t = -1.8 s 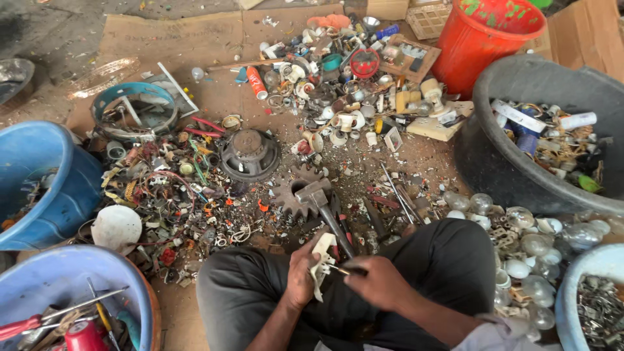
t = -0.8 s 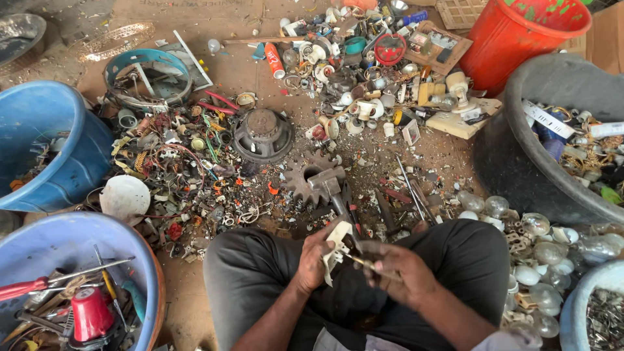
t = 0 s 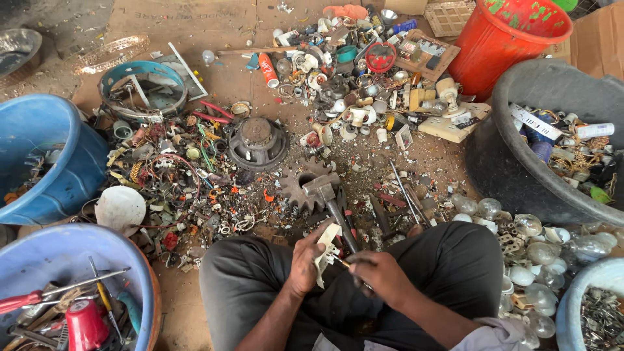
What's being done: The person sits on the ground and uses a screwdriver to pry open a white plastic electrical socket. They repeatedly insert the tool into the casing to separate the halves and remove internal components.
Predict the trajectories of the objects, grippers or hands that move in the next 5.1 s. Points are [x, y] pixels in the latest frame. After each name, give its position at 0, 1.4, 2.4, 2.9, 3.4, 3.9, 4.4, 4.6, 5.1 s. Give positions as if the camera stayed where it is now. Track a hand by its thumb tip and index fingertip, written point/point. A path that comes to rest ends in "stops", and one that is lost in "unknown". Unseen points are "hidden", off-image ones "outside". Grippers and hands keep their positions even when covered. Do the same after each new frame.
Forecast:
left hand: [320, 248]/[338, 222] [326, 258]/[342, 227] [323, 261]/[336, 225] [325, 257]/[341, 230] [327, 259]/[346, 232] [323, 255]/[338, 226] [321, 253]/[339, 227] [317, 248]/[334, 224] [325, 257]/[340, 230]
right hand: [352, 269]/[347, 271] [353, 280]/[354, 273] [358, 267]/[348, 277] [353, 282]/[353, 272] [354, 274]/[347, 277] [361, 262]/[353, 274] [350, 275]/[354, 270] [351, 275]/[348, 260] [359, 282]/[352, 275]

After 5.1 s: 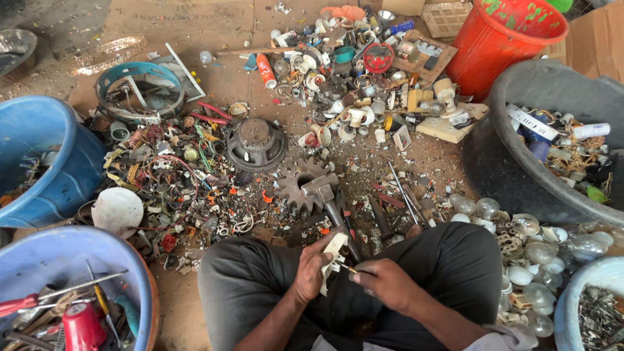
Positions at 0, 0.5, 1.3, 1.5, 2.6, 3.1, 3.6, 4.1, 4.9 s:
white plastic socket plate: [331, 258] [331, 253] [328, 254] [328, 254] [327, 257] [325, 258] [328, 257] [318, 253] [320, 259]
screwdriver with dark handle: [363, 277] [366, 283] [370, 281] [362, 273] [354, 255] [359, 250] [364, 245] [375, 247] [389, 291]
small white switch module: hidden hidden [335, 258] [333, 258] [339, 250] [343, 246] [346, 239] [358, 232] hidden
left hand: [326, 256]/[340, 229] [326, 259]/[340, 227] [320, 250]/[340, 224] [321, 253]/[341, 226] [309, 232]/[333, 223] [304, 231]/[337, 221] [302, 226]/[338, 220] [289, 222]/[323, 217] [287, 221]/[334, 219]
right hand: [360, 281]/[352, 274] [356, 284]/[350, 272] [361, 268]/[353, 278] [354, 272]/[352, 268] [335, 261]/[344, 236] [340, 260]/[344, 234] [345, 254]/[347, 230] [367, 240]/[359, 231] [380, 293]/[377, 280]

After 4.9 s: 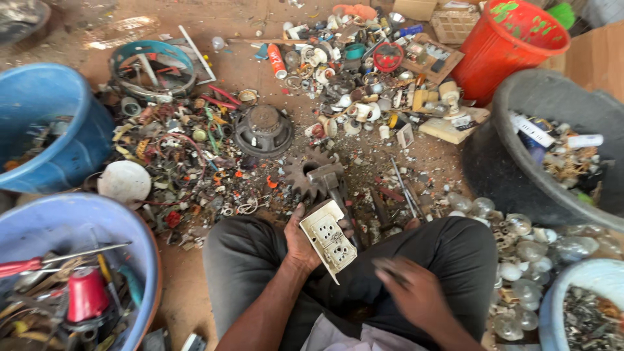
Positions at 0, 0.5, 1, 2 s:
screwdriver with dark handle: [393, 275] [349, 247] [357, 240] [371, 237]
left hand: [299, 202]/[344, 203] [309, 203]/[348, 203] [302, 200]/[344, 202] [318, 210]/[345, 206]
right hand: [384, 276]/[382, 265] [341, 248]/[340, 236] [342, 249]/[340, 246] [354, 239]/[348, 238]

